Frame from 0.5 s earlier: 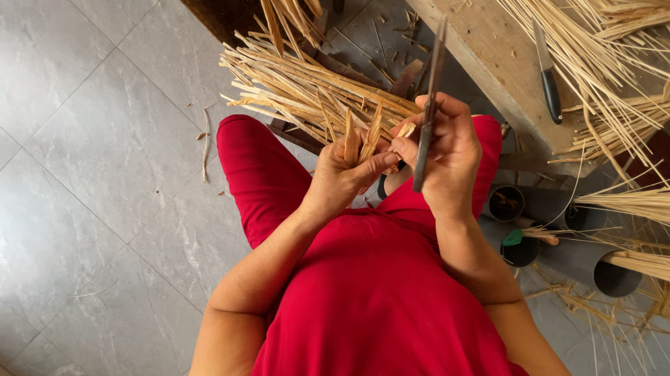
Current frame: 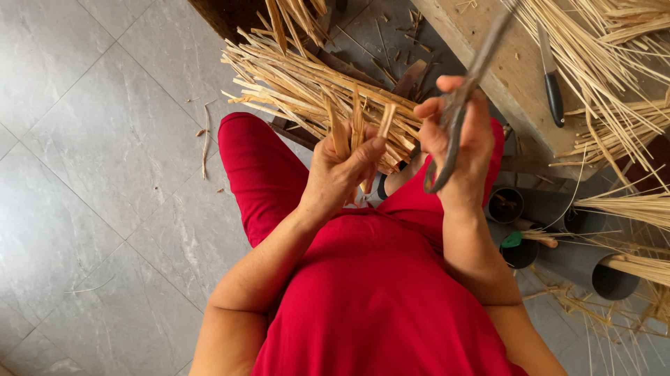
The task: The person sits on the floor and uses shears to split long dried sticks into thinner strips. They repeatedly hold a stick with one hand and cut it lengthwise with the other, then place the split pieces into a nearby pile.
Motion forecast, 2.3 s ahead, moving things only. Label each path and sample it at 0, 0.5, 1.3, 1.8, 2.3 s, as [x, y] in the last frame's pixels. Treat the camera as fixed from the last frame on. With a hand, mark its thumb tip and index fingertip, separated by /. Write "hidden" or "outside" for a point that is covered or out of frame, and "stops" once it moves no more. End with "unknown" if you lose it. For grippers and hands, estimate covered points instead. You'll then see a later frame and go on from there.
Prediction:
black-handled metal shears: [464, 96] [388, 144] [395, 143] [415, 131] [392, 148]
left hand: [377, 142]/[379, 142] [372, 126]/[376, 122] [380, 135]/[380, 137] [368, 134]/[390, 125] [369, 129]/[375, 126]
right hand: [418, 126]/[437, 93] [361, 177]/[391, 128] [371, 177]/[391, 136] [392, 167]/[389, 139] [369, 181]/[387, 135]

